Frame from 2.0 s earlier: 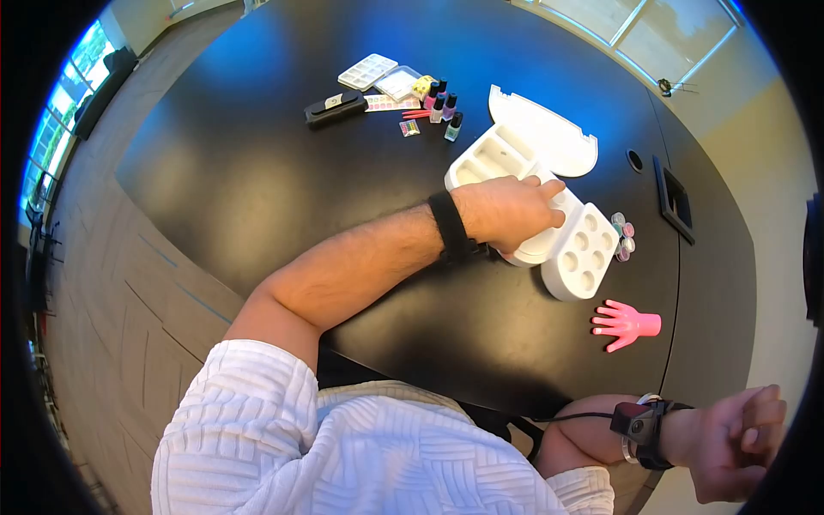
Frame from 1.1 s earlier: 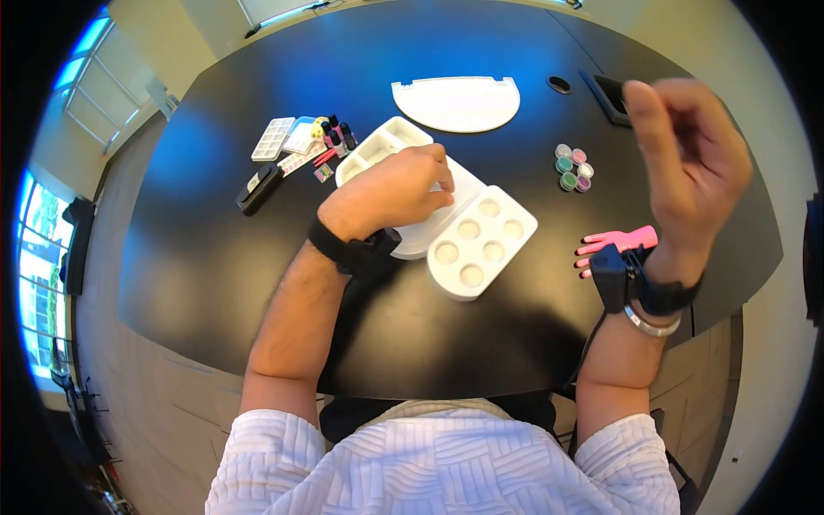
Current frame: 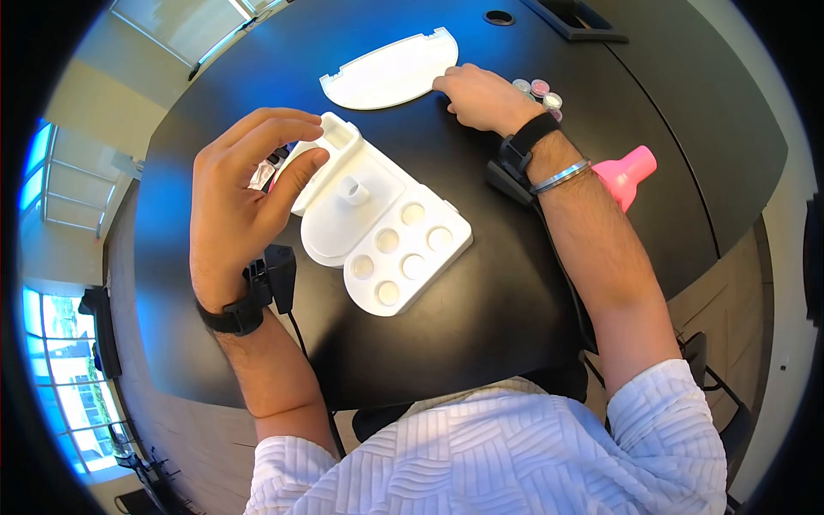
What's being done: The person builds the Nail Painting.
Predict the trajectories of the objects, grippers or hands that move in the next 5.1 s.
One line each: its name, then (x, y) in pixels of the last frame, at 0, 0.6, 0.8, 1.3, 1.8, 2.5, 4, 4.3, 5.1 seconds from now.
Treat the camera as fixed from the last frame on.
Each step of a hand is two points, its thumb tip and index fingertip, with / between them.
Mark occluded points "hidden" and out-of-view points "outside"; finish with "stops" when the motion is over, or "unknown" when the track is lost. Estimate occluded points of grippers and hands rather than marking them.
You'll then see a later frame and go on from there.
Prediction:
iridescent semicircular lid: (390, 72) (400, 82) (400, 86) (403, 85) (403, 77) (406, 137) (383, 122) (385, 133) (326, 88)
left hand: (325, 148)/(315, 130) (318, 146)/(313, 129) (330, 150)/(320, 131) (335, 152)/(325, 133) (333, 155)/(324, 133) (345, 184)/(326, 141) (343, 185)/(322, 177) stops
right hand: (458, 105)/(446, 87) (439, 103)/(431, 100) (429, 105)/(426, 106) (425, 101)/(426, 97) (407, 41)/(424, 21) (402, 87)/(414, 67) (376, 104)/(329, 46) (383, 117)/(340, 54) (388, 160)/(360, 86)

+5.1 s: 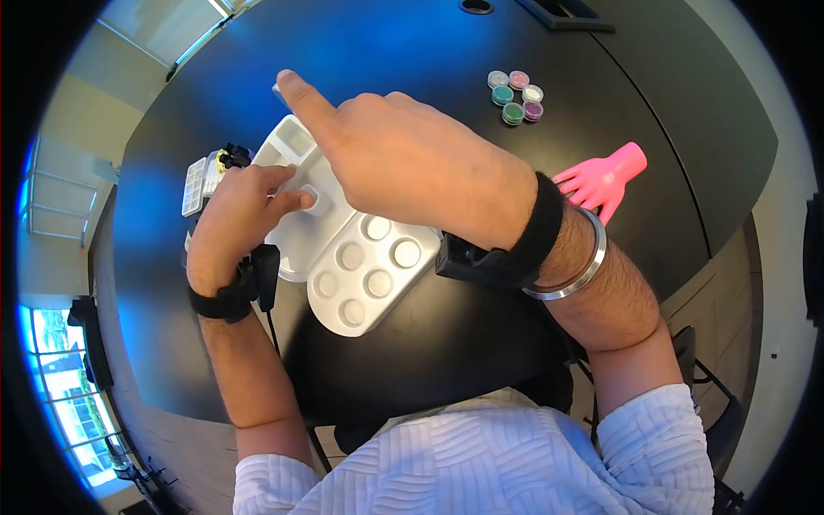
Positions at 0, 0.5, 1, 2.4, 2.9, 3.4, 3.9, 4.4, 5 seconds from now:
white nail station base: (335, 225) (333, 226) (329, 225) (328, 191) stops
iridescent semicircular lid: (279, 93) (289, 101) (280, 101) (336, 61) stops
pink practice hand: (601, 180) (601, 180) (601, 180) (601, 180) (570, 200) (190, 316) (144, 185) (186, 201) (256, 181)
left hand: (308, 193)/(288, 187) (303, 194)/(286, 188) (306, 196)/(288, 179) (216, 132)/(209, 135) (214, 140)/(210, 138) (301, 159)/(311, 124) (225, 115)/(234, 81) (263, 125)/(287, 80) (273, 126)/(290, 109)
right hand: (346, 171)/(313, 89) (340, 174)/(318, 91) (353, 174)/(307, 91) (593, 153)/(586, 128) (604, 223)/(586, 147) (430, 159)/(311, 125) (326, 68)/(303, 28) (322, 82)/(332, 46) (341, 155)/(348, 91)

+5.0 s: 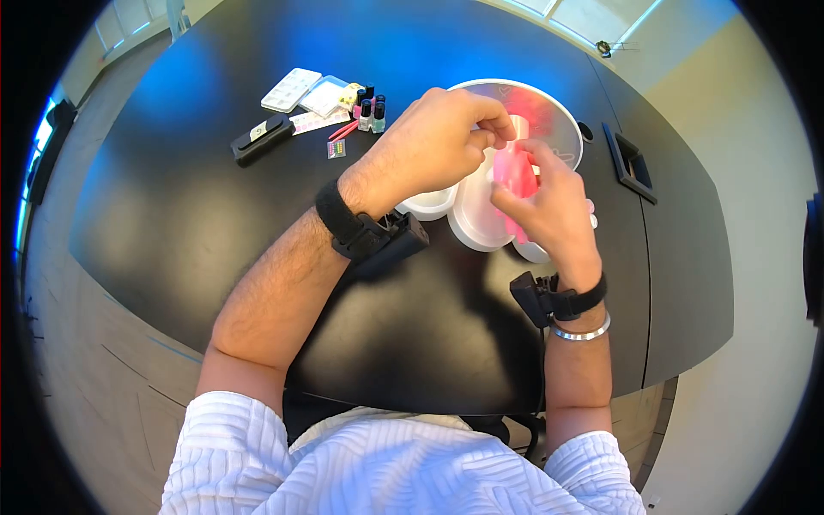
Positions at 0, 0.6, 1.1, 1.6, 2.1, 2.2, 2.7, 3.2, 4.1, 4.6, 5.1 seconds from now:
pink practice hand: (516, 175) (492, 177) (491, 174) (490, 174) (493, 176) (492, 176) (497, 179) (498, 178) (494, 184) stops
clear compartment case of nail tips: (291, 89) (291, 89) (291, 89) (291, 89) (291, 89) (291, 89) (291, 89) (298, 85) (375, 52) (480, 113) (477, 117)
left hand: (485, 130)/(501, 130) (472, 130)/(483, 123) (358, 68)/(364, 58) (322, 88)/(317, 77) (304, 109)/(287, 84) (297, 118)/(277, 88) (227, 125)/(229, 107) (292, 94)/(271, 75) (333, 51)/(346, 25) (447, 102)/(459, 85) (436, 98)/(464, 89)
right hand: (497, 185)/(521, 146) (477, 186)/(509, 166) (479, 190)/(512, 164) (481, 191)/(512, 162) (482, 190)/(511, 164) (482, 190)/(511, 165) (483, 189)/(511, 167) (483, 188)/(510, 157) (491, 202)/(515, 173) (498, 208)/(517, 176) (497, 209)/(518, 175)

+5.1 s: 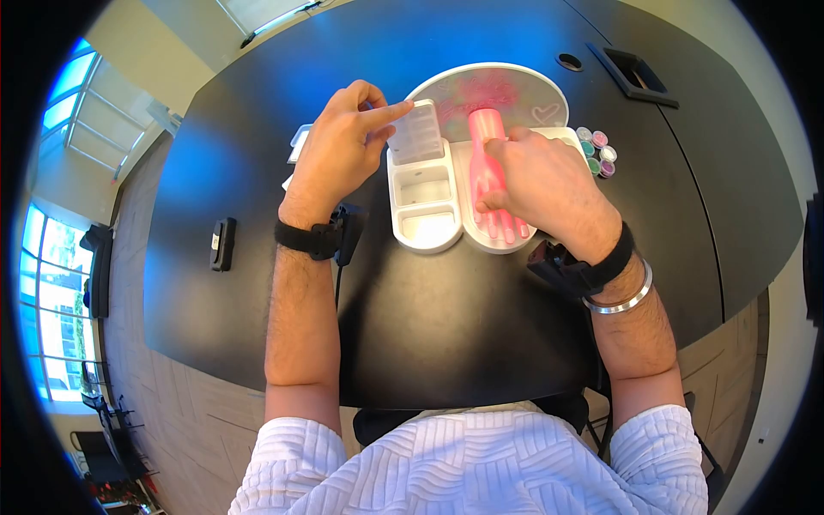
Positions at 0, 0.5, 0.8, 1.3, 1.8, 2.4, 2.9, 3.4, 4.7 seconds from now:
clear compartment case of nail tips: (415, 131) (416, 153) stops
clear case of white nail tips: (299, 147) (299, 147) (307, 144) (291, 149) (330, 133) (422, 130) (419, 120) (406, 128) (406, 128)
pink tweezers: (333, 175) (333, 175) (333, 175) (333, 175) (333, 175) (333, 175) (333, 175) (333, 175) (372, 162)
left hand: (385, 122)/(404, 101) (293, 134)/(290, 124) (320, 152)/(297, 155) (280, 153)/(277, 135) (302, 130)/(302, 106) (405, 135)/(407, 125) (395, 133)/(406, 126) (318, 137)/(319, 119) (361, 163)/(356, 150)

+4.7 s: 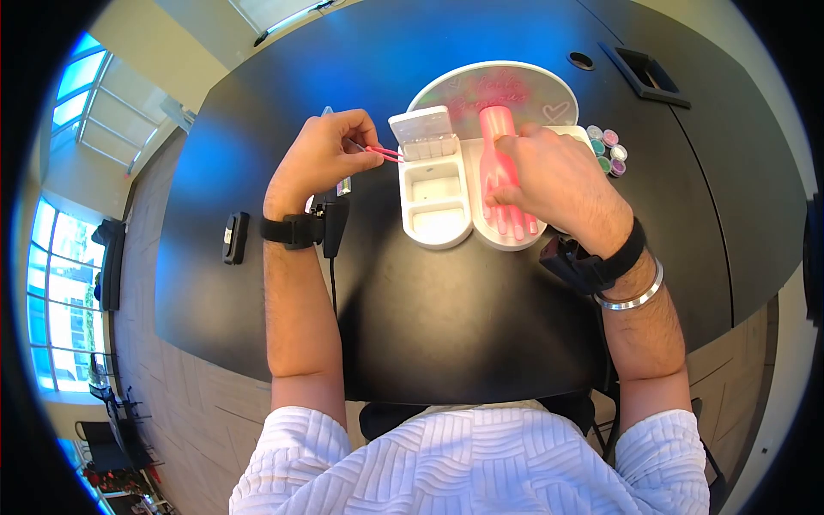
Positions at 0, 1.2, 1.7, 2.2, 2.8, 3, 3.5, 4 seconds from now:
yellow nail form roll: (338, 132) (338, 132) (338, 132) (338, 132) (338, 139) (332, 148) (358, 141) (439, 179)
small translucent plastic box: (327, 113) (324, 129) (307, 138) (319, 190) stops
left hand: (374, 154)/(369, 142) (323, 129)/(325, 118) (311, 131)/(306, 121) (299, 140)/(293, 137) (337, 146)/(335, 113) (333, 153)/(329, 130) (361, 153)/(356, 123) (437, 190)/(436, 169)
right hand: (498, 189)/(516, 158) (513, 190)/(515, 140) (529, 174)/(532, 115) (526, 181)/(528, 115) (523, 194)/(518, 122) (526, 200)/(519, 124) stops

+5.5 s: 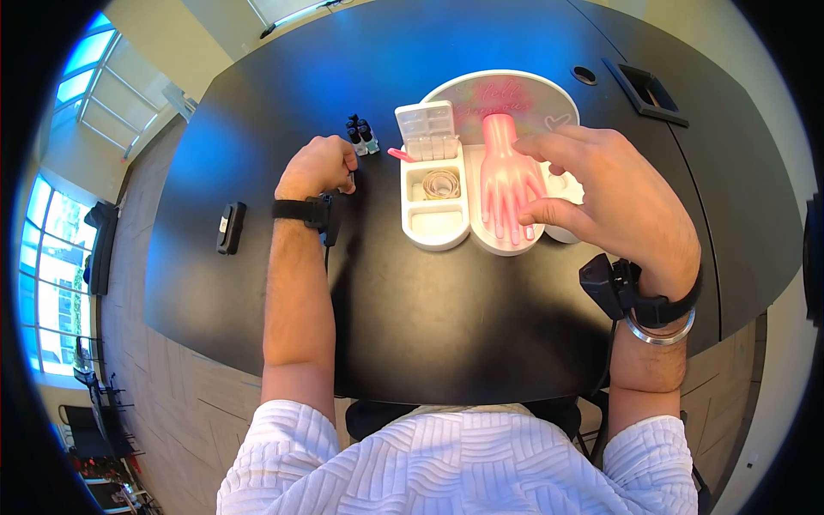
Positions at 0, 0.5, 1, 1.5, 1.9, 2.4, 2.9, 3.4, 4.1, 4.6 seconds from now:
small gem packet: (346, 182) (342, 180) (419, 186) hidden hidden hidden hidden hidden hidden hidden
small translucent plastic box: (325, 182) (325, 182) (325, 182) (325, 182) (323, 174) (326, 150) (384, 128) (444, 177) (442, 182) (443, 184)
left hand: (346, 187)/(347, 166) (345, 171)/(340, 160) (420, 172)/(395, 166) (375, 153)/(349, 147) (334, 172)/(314, 148) (323, 169)/(313, 132) (366, 149)/(388, 91) (424, 193)/(446, 164) (420, 199)/(438, 172) (417, 201)/(431, 176)

